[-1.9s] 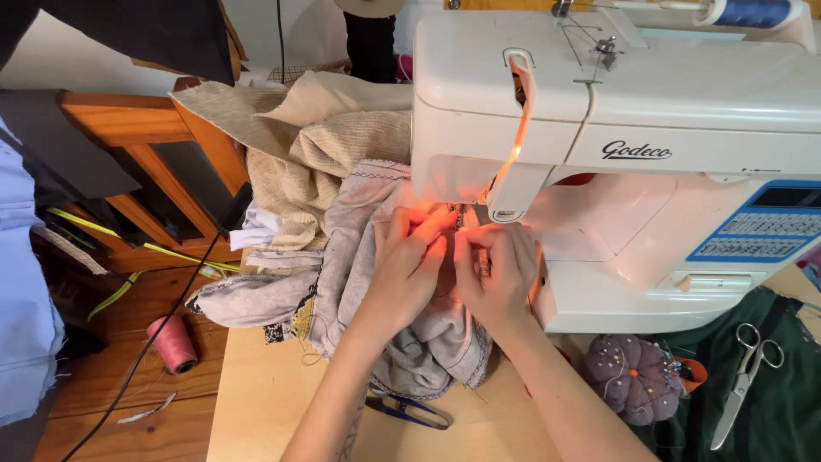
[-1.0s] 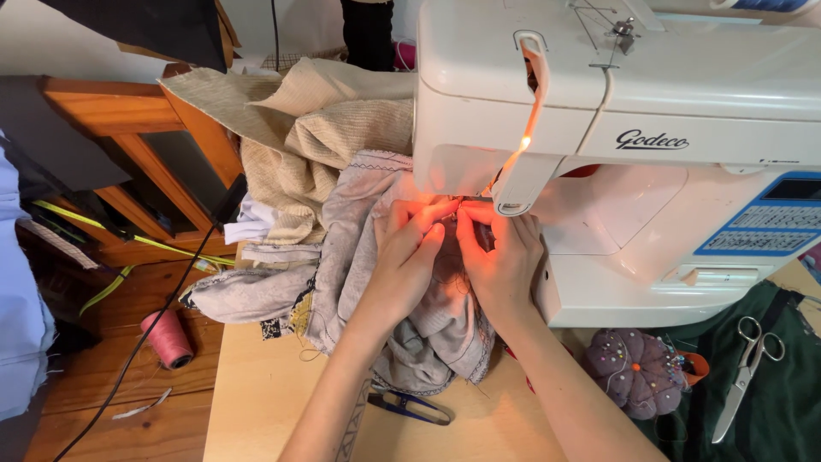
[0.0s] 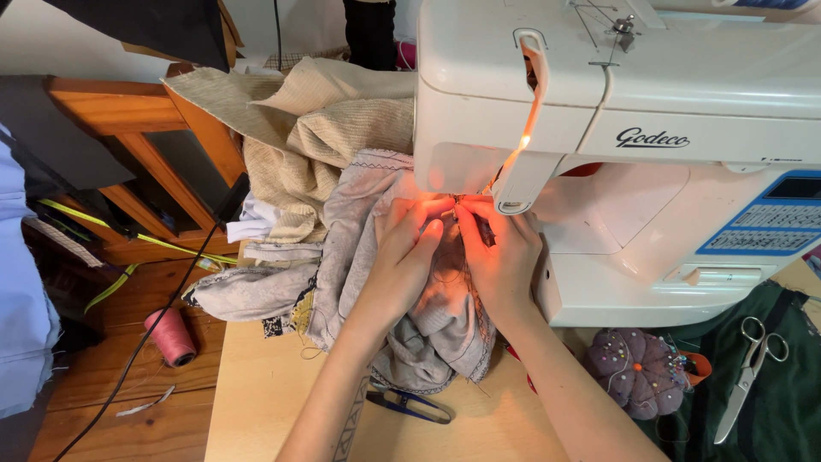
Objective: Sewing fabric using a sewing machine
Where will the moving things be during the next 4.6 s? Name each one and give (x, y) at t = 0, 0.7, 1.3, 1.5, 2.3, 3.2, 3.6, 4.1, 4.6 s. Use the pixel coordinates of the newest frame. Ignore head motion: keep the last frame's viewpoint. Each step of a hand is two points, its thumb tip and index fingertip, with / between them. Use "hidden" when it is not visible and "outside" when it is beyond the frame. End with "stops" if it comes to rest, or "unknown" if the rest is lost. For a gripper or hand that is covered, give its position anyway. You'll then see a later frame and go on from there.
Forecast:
left hand: (438, 224)/(455, 200) (437, 223)/(453, 201) (449, 221)/(459, 194) (454, 213)/(458, 196) (448, 217)/(441, 214) (363, 178)/(365, 175) (420, 205)/(406, 203) (435, 238)/(438, 228) (413, 229)/(414, 227)
right hand: (462, 206)/(468, 206) (463, 206)/(469, 203) (465, 221)/(466, 202) (471, 229)/(465, 205) (473, 229)/(472, 200) (433, 230)/(442, 216) (412, 258)/(428, 275) (408, 303)/(421, 313) (486, 208)/(497, 210)

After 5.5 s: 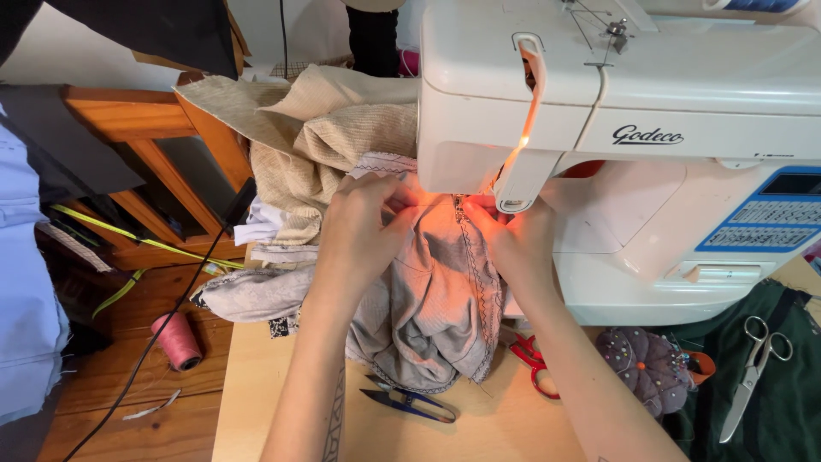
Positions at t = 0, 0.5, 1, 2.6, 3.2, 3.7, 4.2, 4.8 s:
left hand: (412, 214)/(412, 207) (410, 230)/(412, 226) (423, 257)/(428, 251) (467, 229)/(436, 229) (456, 236)/(446, 210) (459, 240)/(449, 206) (452, 242)/(448, 206) (446, 238)/(447, 207)
right hand: (468, 203)/(473, 198) (477, 203)/(485, 202) (467, 215)/(450, 210) (720, 188)/(712, 217) unknown

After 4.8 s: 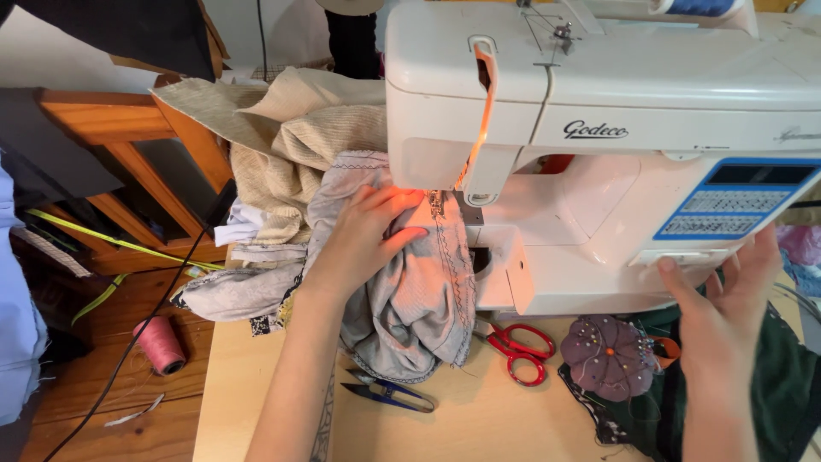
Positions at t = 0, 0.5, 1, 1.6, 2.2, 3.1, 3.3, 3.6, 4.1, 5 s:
left hand: (422, 232)/(423, 202) (418, 238)/(422, 203) (378, 258)/(412, 206) (373, 244)/(407, 205) (396, 254)/(413, 200) (376, 244)/(407, 193) (377, 238)/(406, 188) (371, 244)/(405, 194) (380, 268)/(394, 197) (381, 260)/(398, 190)
right hand: (660, 264)/(754, 210) (550, 270)/(576, 252) (438, 255)/(458, 241) (440, 268)/(440, 262) (436, 262)/(440, 276) (437, 258)/(430, 266) (439, 259)/(431, 259) (433, 267)/(433, 250) (433, 267)/(432, 271) (443, 262)/(436, 249)

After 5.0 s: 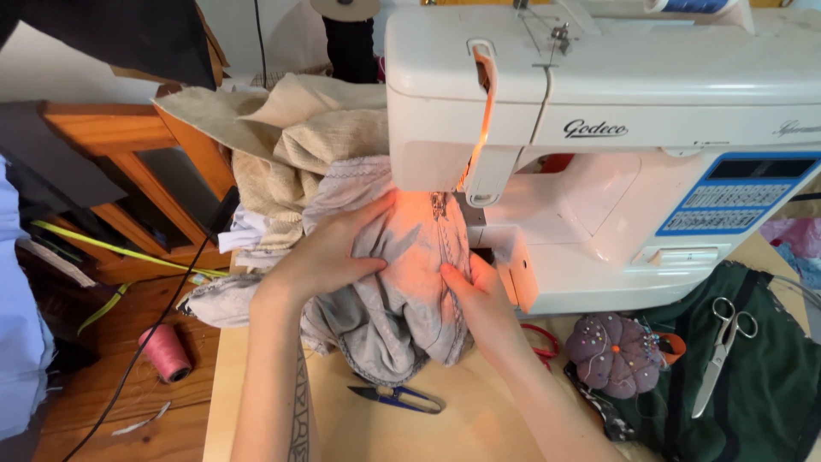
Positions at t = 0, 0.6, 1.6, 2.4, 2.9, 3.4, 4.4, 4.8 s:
left hand: (383, 267)/(398, 197) (380, 246)/(383, 187) (374, 224)/(394, 200) (407, 280)/(378, 195) (316, 267)/(361, 195) (400, 271)/(406, 233) (421, 232)/(415, 219) (418, 238)/(415, 217)
right hand: (445, 267)/(437, 254) (447, 268)/(438, 274) (444, 259)/(448, 270) (440, 260)/(443, 272) (434, 265)/(435, 278) (435, 265)/(434, 277) (435, 264)/(439, 255) (434, 269)/(446, 287)

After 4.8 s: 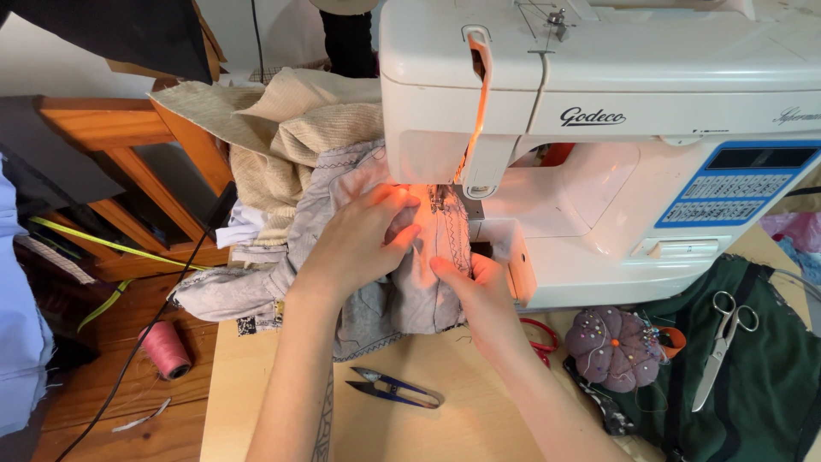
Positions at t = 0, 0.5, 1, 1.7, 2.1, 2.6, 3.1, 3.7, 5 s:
left hand: (416, 231)/(413, 210) (417, 223)/(413, 205) (411, 207)/(409, 201) (413, 223)/(406, 226) (416, 217)/(405, 220) (413, 210)/(414, 205) (408, 198)/(412, 195) (413, 238)/(411, 192) (407, 221)/(411, 232)
right hand: (431, 263)/(444, 281) (429, 258)/(443, 274) (428, 263)/(442, 291) (429, 259)/(442, 287) (430, 257)/(444, 287) (432, 255)/(442, 281) (428, 256)/(434, 281) (429, 258)/(432, 281) (470, 235)/(464, 253)

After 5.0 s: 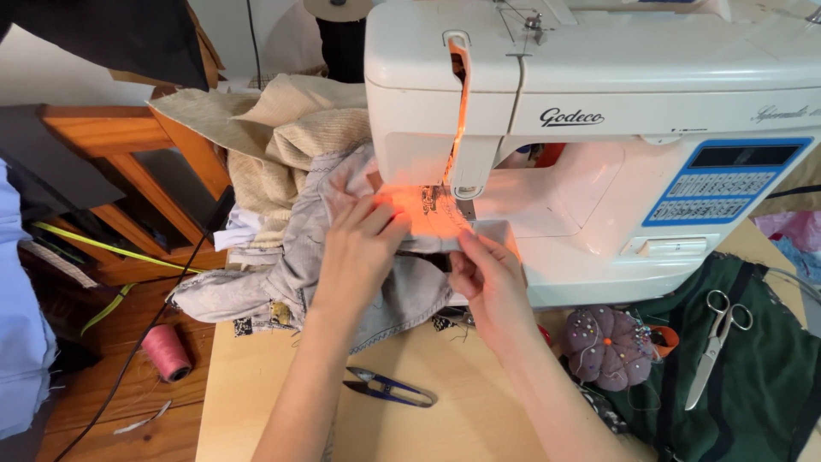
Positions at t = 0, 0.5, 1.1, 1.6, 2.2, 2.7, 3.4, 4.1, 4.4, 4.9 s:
left hand: (399, 219)/(403, 230) (407, 225)/(419, 233) (391, 237)/(419, 234) (396, 240)/(412, 239) (405, 250)/(439, 226) (401, 255)/(441, 223) (390, 258)/(442, 221) (409, 250)/(438, 225) (410, 249)/(422, 227) (412, 250)/(417, 227)
right hand: (461, 233)/(456, 251) (450, 258)/(452, 286) (456, 254)/(456, 281) (454, 253)/(455, 281) (636, 183)/(626, 173) outside/(800, 106) outside (647, 204)/(690, 164) (442, 271)/(424, 233) (457, 237)/(450, 235)

